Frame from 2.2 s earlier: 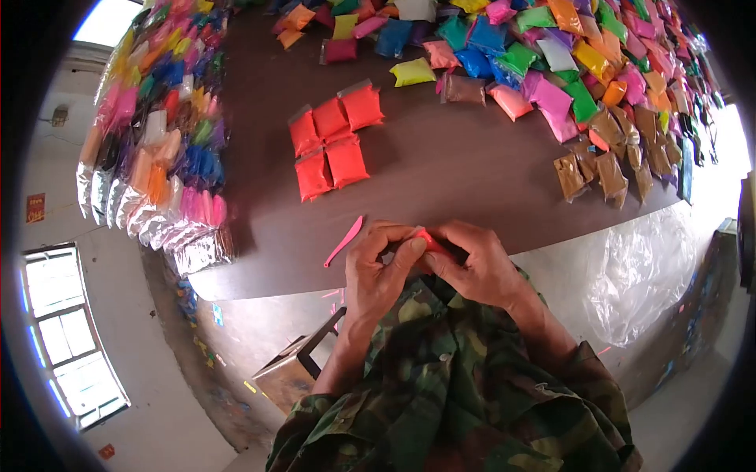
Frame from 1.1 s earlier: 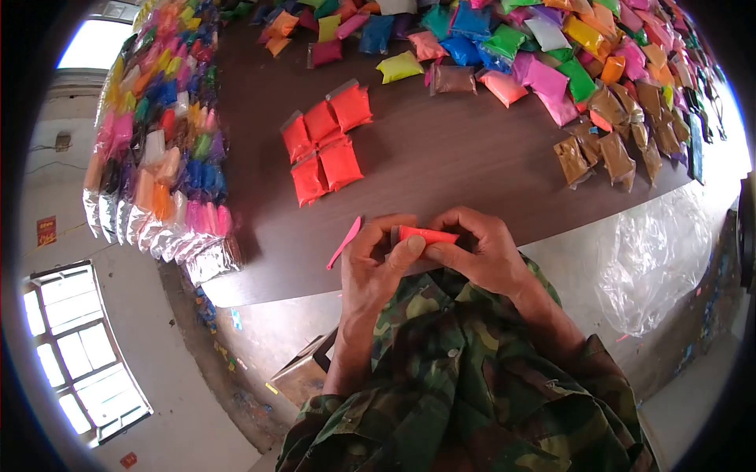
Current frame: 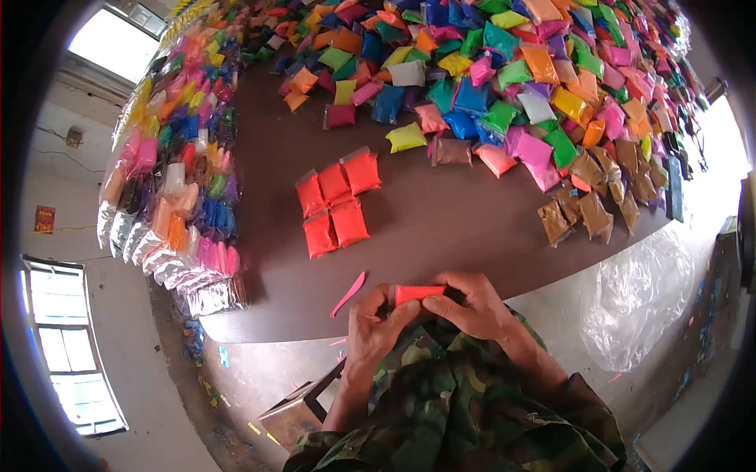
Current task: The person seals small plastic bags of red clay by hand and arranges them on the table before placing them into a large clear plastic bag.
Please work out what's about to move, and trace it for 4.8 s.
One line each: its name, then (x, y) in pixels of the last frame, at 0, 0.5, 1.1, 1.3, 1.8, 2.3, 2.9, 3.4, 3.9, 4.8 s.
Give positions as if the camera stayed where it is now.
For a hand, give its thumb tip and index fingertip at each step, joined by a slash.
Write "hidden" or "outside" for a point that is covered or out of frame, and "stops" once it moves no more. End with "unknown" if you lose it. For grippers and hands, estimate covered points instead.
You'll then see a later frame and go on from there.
small bag of red clay: (418, 294) (417, 293) (415, 297) (416, 295) (416, 291) (413, 276) (420, 252) (424, 247) (426, 253) (423, 253)
left hand: (412, 302)/(409, 297) (411, 303)/(407, 295) (404, 302)/(402, 299) (409, 301)/(406, 298) (406, 294)/(403, 290) (416, 286)/(416, 285) (414, 268)/(415, 266) (420, 263)/(417, 260) (417, 261)/(412, 267) (421, 266)/(416, 261)
right hand: (428, 302)/(426, 291) (424, 302)/(421, 293) (420, 305)/(417, 293) (424, 304)/(423, 295) (421, 301)/(425, 285) (432, 301)/(427, 274) (428, 260)/(428, 248) stops

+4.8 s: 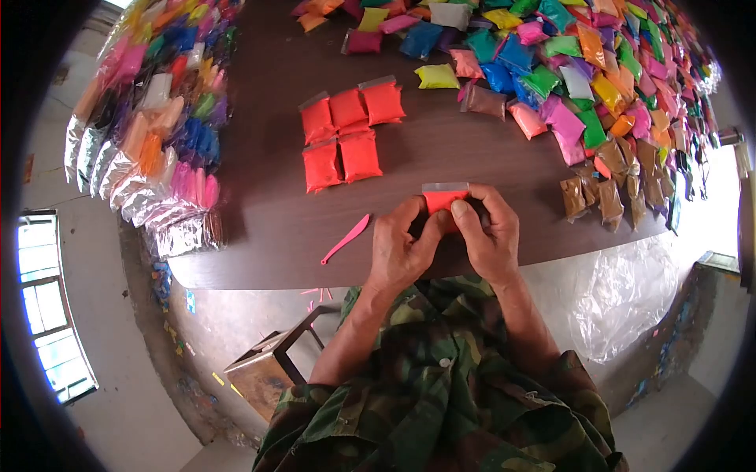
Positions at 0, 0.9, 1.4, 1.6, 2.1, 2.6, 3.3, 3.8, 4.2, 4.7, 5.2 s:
small bag of red clay: (445, 202) (450, 193) (452, 193) (446, 198) (444, 209) (446, 203) (434, 217) (439, 221) (437, 219) (434, 216) (432, 213)
left hand: (440, 216)/(434, 210) (440, 214)/(435, 203) (439, 215)/(434, 204) (441, 212)/(436, 206) (433, 208)/(430, 206) (428, 207)/(421, 192) (413, 236)/(406, 222) (408, 235)/(403, 225) (402, 233)/(399, 221) stops
right hand: (457, 206)/(455, 196) (458, 208)/(461, 178) (458, 204)/(459, 183) (452, 208)/(456, 189) (452, 214)/(452, 200) (454, 204)/(457, 188) (434, 181)/(422, 147) (436, 174)/(424, 152) (429, 185)/(413, 160) (421, 173)/(411, 148) (425, 158)/(415, 138)

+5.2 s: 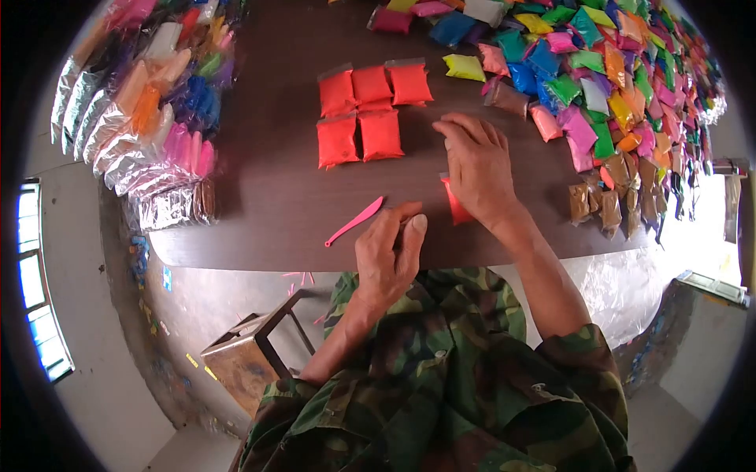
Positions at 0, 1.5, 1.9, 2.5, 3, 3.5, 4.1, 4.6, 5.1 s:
small bag of red clay: (455, 202) (450, 194) (461, 196) (471, 199) (470, 219) (464, 220) (473, 219) (495, 203) (491, 192)
left hand: (417, 219)/(415, 209) (416, 218)/(415, 208) (430, 215)/(421, 203) (461, 224)/(448, 208) (458, 229)/(452, 220) (453, 227)/(449, 223) (466, 217)/(456, 220) (492, 211)/(476, 205) (478, 210)/(466, 206)
right hand: (449, 146)/(441, 124) (452, 163)/(440, 137) (461, 147)/(453, 128) (476, 216)/(489, 196) (480, 229)/(473, 215) (475, 228)/(470, 218) (489, 227)/(484, 218) (515, 221)/(506, 205) (515, 211)/(502, 194)

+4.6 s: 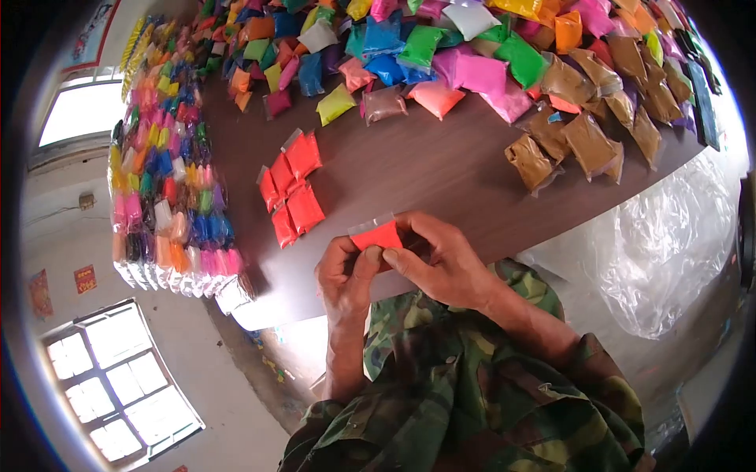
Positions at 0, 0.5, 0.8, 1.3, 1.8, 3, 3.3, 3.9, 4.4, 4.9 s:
small bag of red clay: (377, 237) (376, 225) (370, 242) (364, 253) (367, 263) (363, 249) (360, 254) (362, 259) (360, 257) (358, 252)
left hand: (371, 248)/(373, 241) (374, 246)/(372, 242) (364, 255)/(366, 245) (359, 261)/(367, 256) (365, 261)/(365, 265) (359, 262)/(364, 255) (362, 262)/(363, 259) (357, 260)/(359, 257) (367, 266)/(362, 266) (370, 264)/(367, 255)
right hand: (390, 252)/(386, 235) (386, 242)/(380, 225) (383, 254)/(379, 238) (374, 260)/(376, 246) (370, 254)/(372, 246) (376, 257)/(374, 241) (366, 262)/(370, 248) stops

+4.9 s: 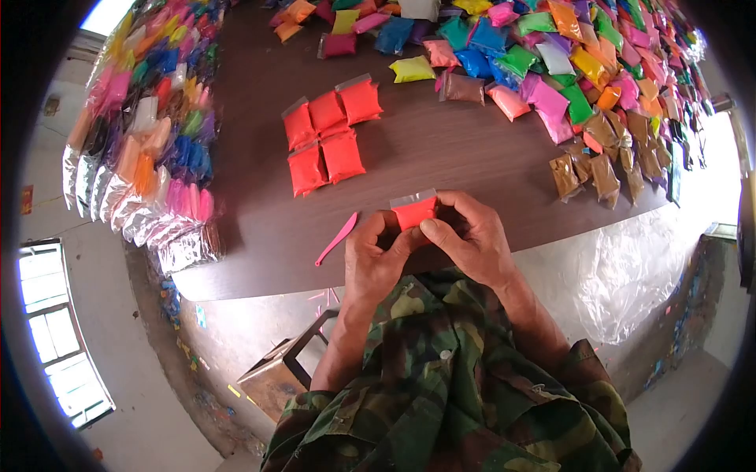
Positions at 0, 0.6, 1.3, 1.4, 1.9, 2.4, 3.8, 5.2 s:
small bag of red clay: (415, 212) (415, 218) (427, 216) (424, 216) (427, 211) (409, 171) (376, 145) (376, 145)
left hand: (418, 230)/(409, 222) (410, 222)/(405, 223) (426, 234)/(418, 225) (421, 232)/(415, 223) (421, 236)/(417, 229) (363, 237)/(356, 223) (289, 235)/(285, 230) (294, 233)/(288, 228)
right hand: (427, 222)/(427, 206) (429, 225)/(427, 208) (434, 213)/(434, 204) (431, 216)/(431, 204) (431, 215)/(431, 197) (411, 168)/(416, 162) (416, 151)/(420, 145) (603, 122)/(605, 129)

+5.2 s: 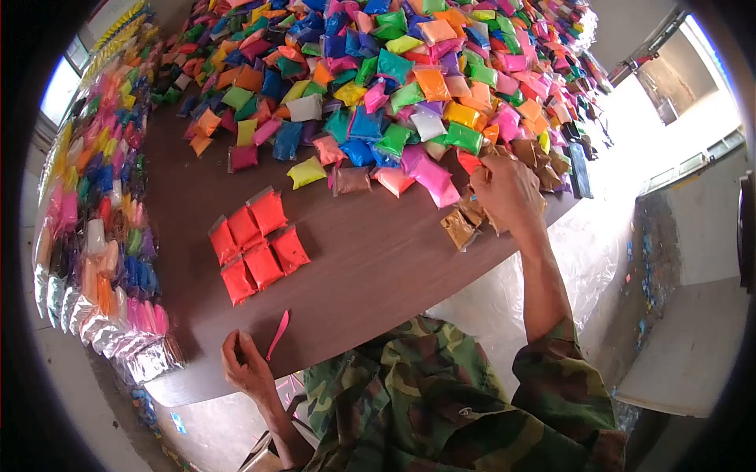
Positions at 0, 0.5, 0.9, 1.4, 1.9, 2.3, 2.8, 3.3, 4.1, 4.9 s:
small bag of red clay: (469, 162) (373, 283) (326, 323) (330, 321) (333, 321) (333, 326) (337, 334) (331, 319) (330, 310) (335, 302)
left hand: (241, 335)/(235, 332) (313, 342)/(299, 325) (335, 330)/(330, 319) (327, 324)/(330, 328) (326, 321)/(327, 321) (325, 323)/(324, 324) (327, 320)/(325, 321) (325, 324)/(324, 323) (333, 321)/(328, 322) (338, 324)/(336, 324)
right hand: (481, 168)/(486, 172) (394, 283)/(382, 301) (345, 327)/(334, 320) (343, 327)/(337, 317) (341, 328)/(339, 318) (340, 328)/(339, 322) (339, 335)/(344, 327) (333, 328)/(337, 323) (340, 314)/(336, 313) (340, 312)/(334, 302)

